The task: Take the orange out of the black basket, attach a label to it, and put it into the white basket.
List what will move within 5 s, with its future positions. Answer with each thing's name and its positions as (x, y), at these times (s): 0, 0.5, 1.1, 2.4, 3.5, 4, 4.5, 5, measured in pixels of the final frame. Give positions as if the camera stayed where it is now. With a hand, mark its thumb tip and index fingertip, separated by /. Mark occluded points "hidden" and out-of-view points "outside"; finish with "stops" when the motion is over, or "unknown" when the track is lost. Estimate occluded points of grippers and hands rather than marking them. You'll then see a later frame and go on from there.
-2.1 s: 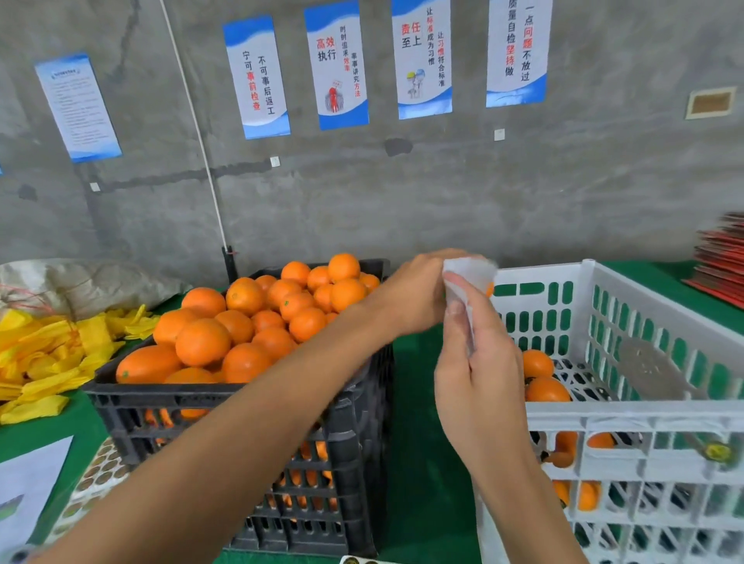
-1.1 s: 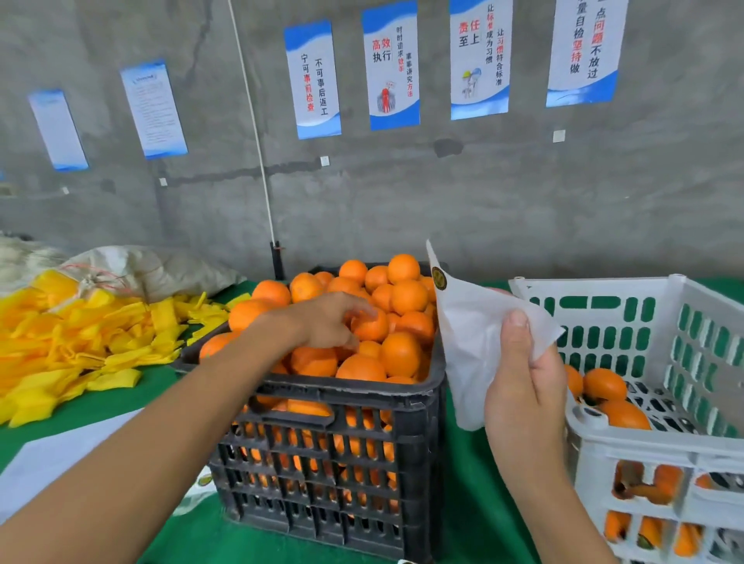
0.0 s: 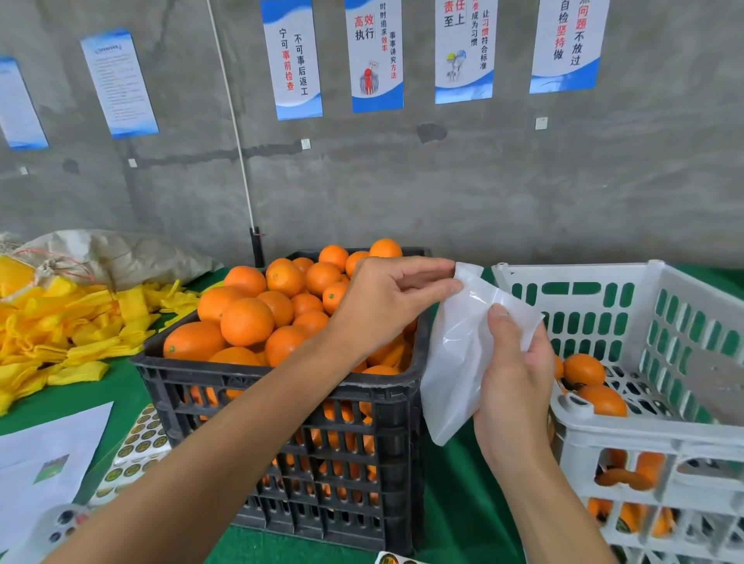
nearly empty white label sheet: (465, 349) (470, 346) (474, 341) (471, 381) (488, 372) (462, 415) (447, 415) (447, 407)
orange: (388, 350) (388, 350) (392, 347) (585, 385) hidden hidden hidden hidden
round holographic label: hidden hidden hidden hidden (471, 273) (496, 302) (431, 277) (388, 261)
left hand: (448, 288)/(447, 262) (396, 259)/(402, 266) (384, 316)/(378, 325) (594, 314)/(606, 305) (461, 290)/(471, 283) (481, 327)/(490, 272) (464, 308)/(471, 301) (388, 258)/(387, 263)
right hand: (492, 305)/(490, 292) (507, 303)/(518, 289) (514, 302)/(530, 292) (526, 317)/(518, 300) (611, 261)/(510, 286) (502, 319)/(487, 318) (493, 316)/(467, 328) (495, 321)/(479, 340)

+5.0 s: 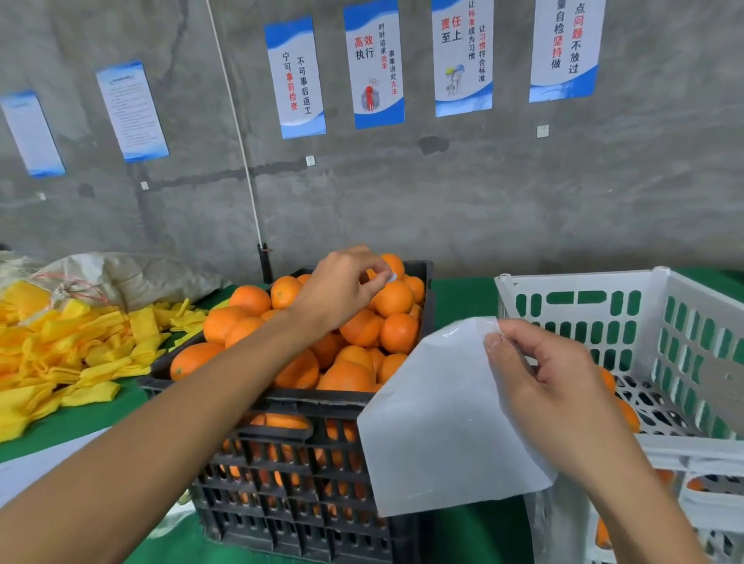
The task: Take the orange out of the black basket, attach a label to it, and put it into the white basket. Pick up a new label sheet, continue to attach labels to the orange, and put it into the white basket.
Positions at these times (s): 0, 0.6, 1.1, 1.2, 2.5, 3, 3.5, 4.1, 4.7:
nearly empty white label sheet: (448, 424) (449, 425) (446, 424) (454, 410) (447, 452) outside outside outside outside
orange: (360, 327) (360, 327) (367, 325) (381, 305) hidden hidden hidden hidden hidden
left hand: (388, 274)/(388, 279) (362, 307)/(361, 313) (368, 338)/(370, 303) (387, 319)/(385, 286) (402, 325)/(401, 306) outside outside outside outside/(397, 559)
right hand: (493, 337)/(478, 356) (491, 336)/(483, 367) (488, 335)/(477, 358) (503, 331)/(492, 357) (506, 364)/(514, 320) outside/(615, 549) outside outside outside

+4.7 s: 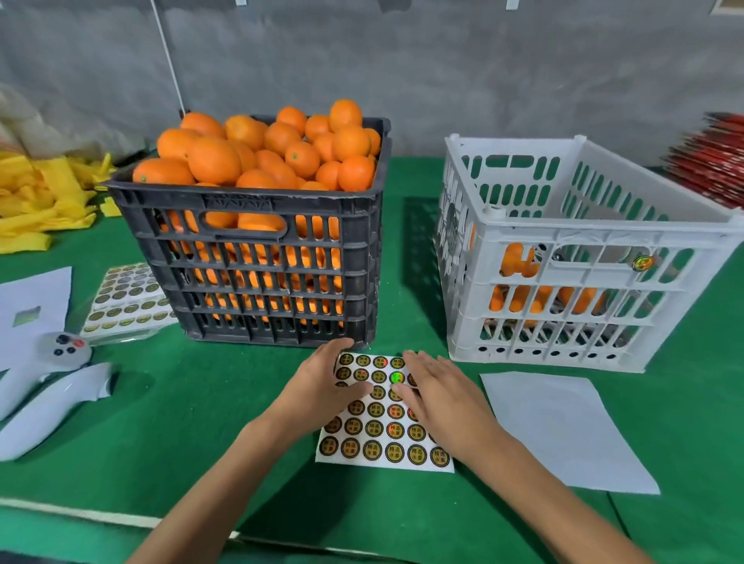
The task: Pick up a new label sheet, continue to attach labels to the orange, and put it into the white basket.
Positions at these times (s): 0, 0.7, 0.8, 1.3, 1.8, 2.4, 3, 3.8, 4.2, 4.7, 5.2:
full sheet of holographic labels: (381, 413) (375, 369) (380, 308) (448, 33) (435, 50) (425, 63) (387, 101) (338, 91) (389, 81) (578, 50) (611, 78)
orange: (256, 181) (256, 181) (256, 181) (256, 181) (256, 181) (256, 181) (256, 181) (266, 185) (276, 172) (446, 107) hidden
round holographic label: hidden hidden hidden hidden hidden (406, 100) hidden hidden (272, 175) (439, 113) hidden
left hand: (369, 379)/(351, 335) (363, 311)/(368, 302) (370, 272)/(377, 259) (440, 135)/(452, 104) (441, 133)/(444, 121) (397, 99)/(405, 101) (261, 169)/(262, 172) (266, 195)/(272, 180) (282, 194)/(285, 172) (448, 138)/(453, 107) (502, 171)/(497, 162)
right hand: (395, 380)/(403, 345) (399, 343)/(411, 310) (403, 303)/(415, 281) (460, 117)/(446, 129) (471, 126)/(451, 132) (482, 128)/(468, 125) (469, 133)/(458, 126) (394, 147)/(376, 148) (416, 138)/(402, 132) (576, 104)/(549, 114) (570, 119)/(548, 130)

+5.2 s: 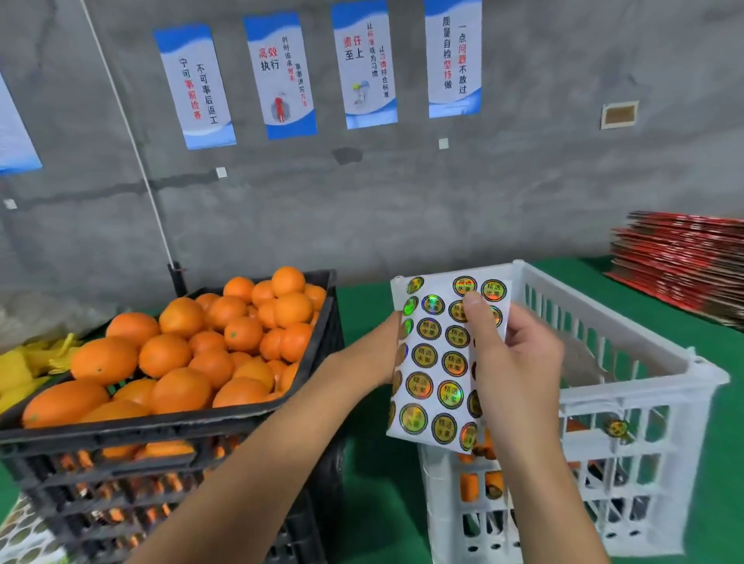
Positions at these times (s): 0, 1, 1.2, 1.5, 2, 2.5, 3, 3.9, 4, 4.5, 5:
full sheet of holographic labels: (444, 358) (194, 464) (186, 469) (212, 445) (222, 438) (226, 438) (333, 382) (438, 392) (407, 410) (290, 468) (304, 444)
large orange: (105, 361) (105, 361) (105, 361) (106, 360) (108, 360) (111, 359) (294, 295) hidden hidden hidden hidden
left hand: (431, 340)/(427, 324) (194, 384)/(202, 359) (180, 376)/(198, 364) (149, 322)/(156, 324) (92, 330)/(91, 333) (133, 380)/(109, 338) (316, 315)/(292, 261) (435, 299)/(447, 285) (406, 326)/(415, 300) (276, 353)/(291, 345) (232, 336)/(236, 339)
right hand: (474, 298)/(456, 309) (209, 362)/(223, 402) (198, 369)/(222, 416) (262, 345)/(263, 399) (270, 344)/(257, 387) (273, 346)/(258, 386) (394, 304)/(390, 353) (468, 301)/(445, 326) (433, 302)/(411, 337) (290, 359)/(293, 396) (309, 354)/(312, 393)

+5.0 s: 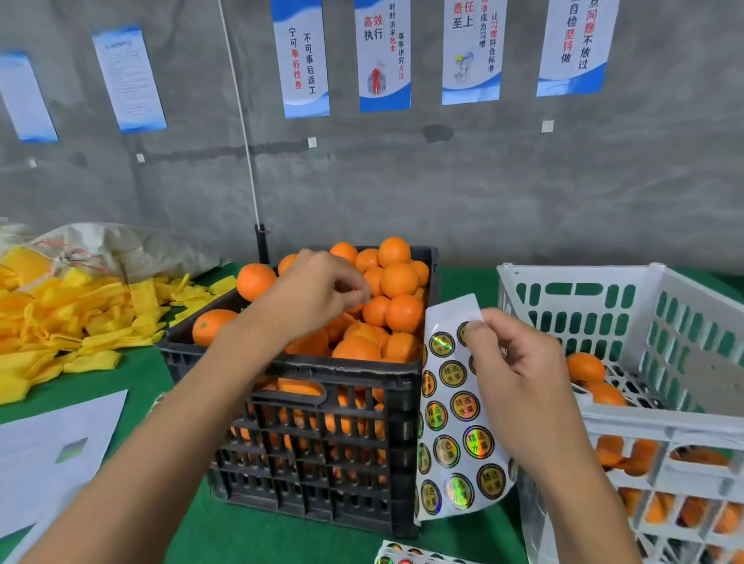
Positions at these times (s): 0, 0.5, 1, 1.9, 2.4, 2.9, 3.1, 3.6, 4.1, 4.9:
full sheet of holographic labels: (456, 413) (457, 414) (458, 411) (590, 381) (573, 372) (467, 374) (443, 373) (447, 375) (441, 370) (437, 369)
left hand: (362, 295)/(365, 299) (363, 336)/(360, 337) (364, 367)/(379, 334) (568, 306)/(566, 329) (545, 283)/(555, 276) (465, 325)/(463, 304) (437, 323)/(441, 310) (426, 322)/(438, 317) (420, 319)/(437, 315) (413, 315)/(433, 314)
right hand: (467, 324)/(465, 364) (462, 325)/(459, 362) (463, 328)/(452, 360) (654, 312)/(649, 353) (625, 307)/(613, 348) (486, 302)/(477, 349) (467, 308)/(458, 351) (463, 311)/(464, 357) (452, 312)/(443, 345) (451, 306)/(436, 336)

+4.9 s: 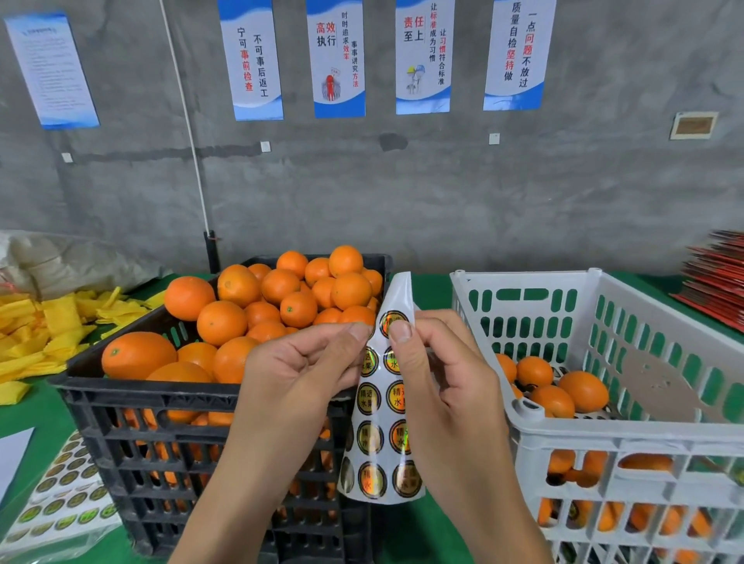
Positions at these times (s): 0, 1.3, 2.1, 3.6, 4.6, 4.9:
full sheet of holographic labels: (384, 395) (389, 392) (429, 386) (499, 379) (404, 389) (396, 399)
left hand: (357, 334)/(380, 331) (367, 334)/(382, 322) (315, 324)/(313, 326) (516, 310)/(517, 334) (392, 345)/(393, 306) (376, 336)/(385, 317)
right hand: (397, 324)/(381, 359) (406, 329)/(385, 336) (450, 315)/(430, 321) (574, 297)/(552, 359) (405, 329)/(392, 326) (398, 337)/(378, 332)

